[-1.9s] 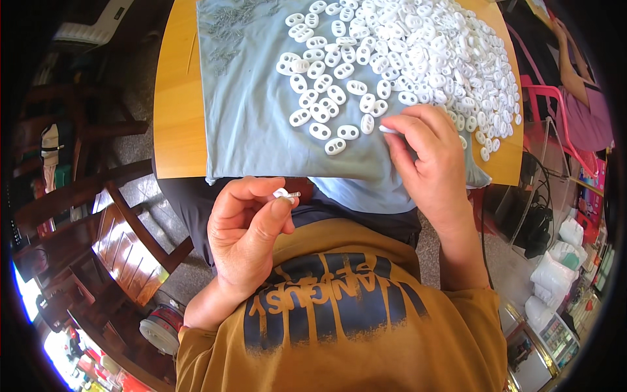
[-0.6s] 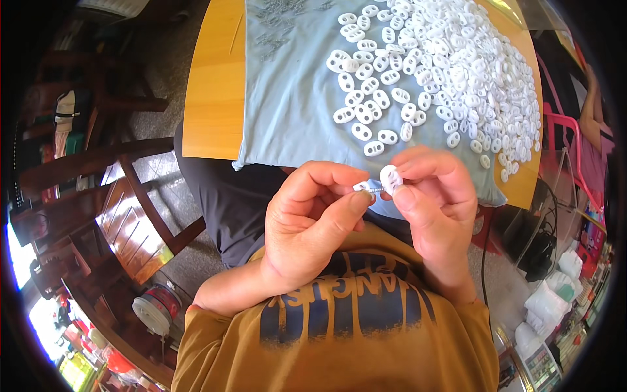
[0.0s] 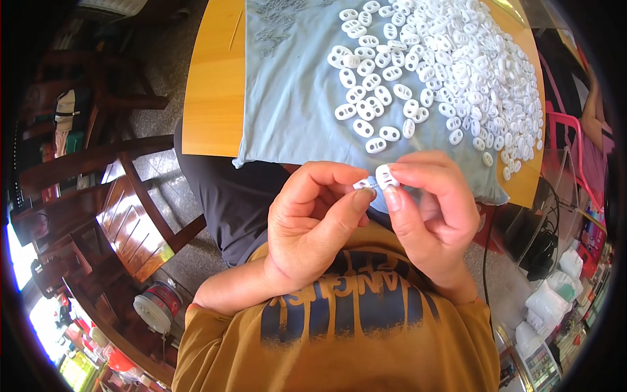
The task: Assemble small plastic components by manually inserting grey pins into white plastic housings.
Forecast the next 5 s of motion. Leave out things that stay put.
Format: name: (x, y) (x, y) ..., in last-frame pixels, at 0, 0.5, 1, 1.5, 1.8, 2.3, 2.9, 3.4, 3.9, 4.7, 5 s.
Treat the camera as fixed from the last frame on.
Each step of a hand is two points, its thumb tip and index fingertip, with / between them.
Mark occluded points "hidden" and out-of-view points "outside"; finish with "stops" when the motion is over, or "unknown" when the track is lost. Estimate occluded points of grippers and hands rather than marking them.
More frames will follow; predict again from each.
white plastic insert with spring pin: (363, 183) (366, 186) (372, 195) (368, 197) (373, 201) (374, 206) (359, 187) (306, 94) hidden hidden hidden
white oval plastic housing: (386, 177) (381, 181) (382, 185) (377, 189) (378, 191) (376, 199) (359, 184) (305, 91) hidden hidden hidden
left hand: (362, 199)/(359, 176) (363, 201)/(363, 176) (362, 209)/(364, 156) (357, 218)/(365, 164) (360, 222)/(364, 165) (358, 222)/(365, 176) (351, 202)/(359, 170) (296, 93)/(305, 76) (209, 57)/(212, 38) (265, 208)/(268, 198) (268, 209)/(273, 198)
right hand: (392, 191)/(396, 170) (390, 193)/(392, 175) (380, 202)/(383, 175) (386, 203)/(380, 178) (379, 214)/(380, 175) (374, 216)/(377, 183) (372, 192)/(372, 173) (372, 210)/(377, 193) (367, 223)/(359, 214) (416, 214)/(399, 194) (482, 201)/(476, 188)

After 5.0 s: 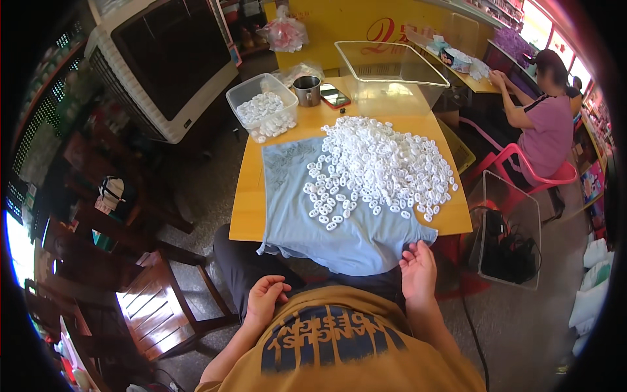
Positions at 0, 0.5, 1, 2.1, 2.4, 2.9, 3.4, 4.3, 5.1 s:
left hand: (279, 283)/(282, 278) (249, 252)/(254, 249) (255, 226)/(262, 226) (239, 248)/(253, 248) (251, 255)/(258, 253) (285, 261)/(288, 259) (308, 253)/(309, 245) (349, 209)/(360, 190) (378, 216)/(382, 206)
right hand: (422, 243)/(417, 240) (415, 220)/(403, 218) (418, 220)/(405, 214) (445, 226)/(448, 227) (551, 127)/(542, 107) (464, 143)/(446, 128) (480, 118)/(466, 105) (415, 158)/(405, 153) (415, 159)/(408, 155)

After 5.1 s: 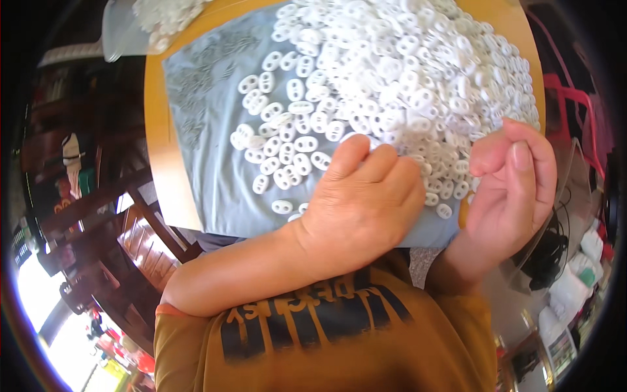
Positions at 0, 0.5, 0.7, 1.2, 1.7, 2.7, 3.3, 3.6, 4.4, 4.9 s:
white two-hole plastic insert: hidden hidden hidden hidden (245, 235) (219, 222) stops
left hand: (390, 204)/(403, 188) (379, 197)/(390, 177) (385, 196)/(396, 178) (390, 203)/(400, 188) (241, 238)/(243, 234) (212, 222)/(213, 220) (214, 224)/(212, 221) (214, 223)/(214, 220) (219, 224)/(219, 220) (219, 224)/(220, 222)
right hand: (520, 146)/(505, 114) (507, 136)/(496, 108) (506, 137)/(496, 109) (515, 137)/(501, 110) (290, 171)/(274, 144) (235, 150)/(208, 121) (219, 137)/(202, 122) (203, 128)/(203, 129) (211, 120)/(209, 121) (208, 120)/(208, 116)

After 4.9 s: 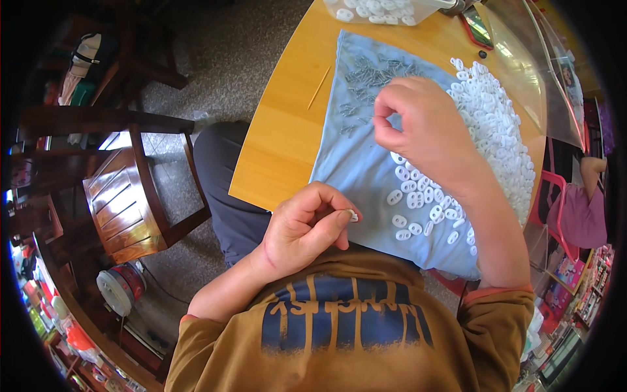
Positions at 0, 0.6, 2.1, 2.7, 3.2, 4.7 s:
white two-hole plastic insert: (352, 216) (353, 201) hidden hidden (379, 203) (377, 211)
small grey spring pin: (375, 120) (384, 124) hidden (392, 201) (397, 206) (381, 211)
left hand: (344, 216)/(346, 214) (344, 197)/(352, 184) (346, 173)/(342, 167) (372, 200)/(387, 193) (369, 206)/(376, 167) (369, 218)/(371, 203)
right hand: (386, 121)/(393, 120) (391, 121)/(393, 118) (396, 131)/(396, 114) (400, 209)/(389, 204) (411, 209)/(404, 203) (385, 217)/(387, 208)

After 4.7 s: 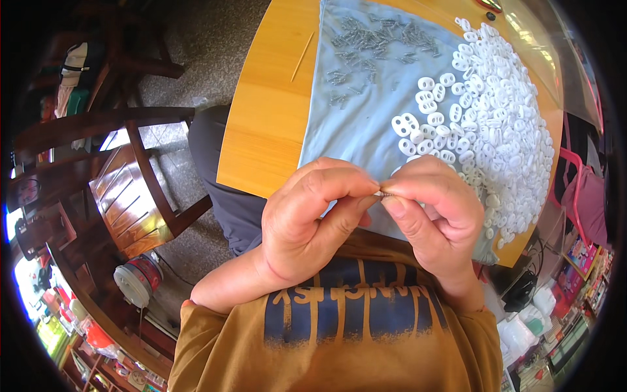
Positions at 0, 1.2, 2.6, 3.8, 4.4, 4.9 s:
white two-hole plastic insert: (377, 194) (376, 191) (366, 208) (381, 189) (380, 190) (307, 151)
small grey spring pin: (382, 194) (386, 193) hidden (386, 191) (393, 196) (316, 151)
left hand: (369, 201)/(369, 184) (367, 207)/(367, 184) (352, 216)/(360, 205) (371, 202)/(376, 184) (369, 201)/(371, 182) (299, 158)/(296, 141)
right hand: (387, 200)/(389, 190) (389, 197)/(392, 187) (384, 215)/(383, 213) (393, 200)/(392, 193) (398, 218)/(405, 186) (429, 181)/(429, 163)

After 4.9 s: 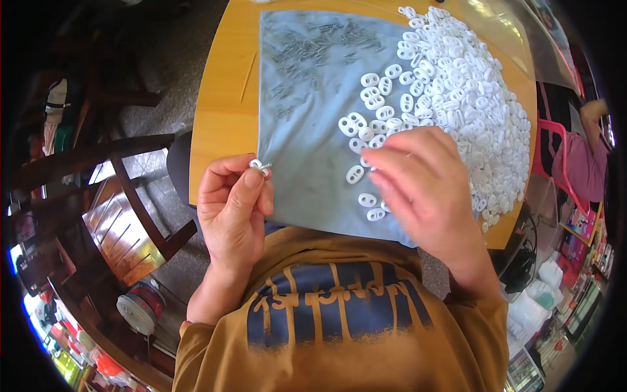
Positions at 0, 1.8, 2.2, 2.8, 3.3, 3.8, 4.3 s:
white two-hole plastic insert: (258, 167) (328, 195) (328, 193) (335, 193) (343, 198) (349, 209) (359, 214)
small grey spring pin: (266, 166) (343, 196) (342, 194) hidden hidden hidden hidden
white oval plastic housing: hidden (359, 185) (358, 185) (349, 182) (349, 188) (351, 197) (359, 206)
left hand: (250, 175)/(247, 159) (327, 208)/(328, 182) (328, 206)/(330, 182) (329, 211)/(329, 165) (334, 217)/(329, 161) (334, 222)/(336, 167) (341, 233)/(350, 187)
right hand: (384, 176)/(376, 159) (362, 204)/(357, 169) (359, 200)/(357, 166) (354, 198)/(347, 164) (358, 201)/(343, 165) (349, 220)/(337, 171) (359, 230)/(343, 183)

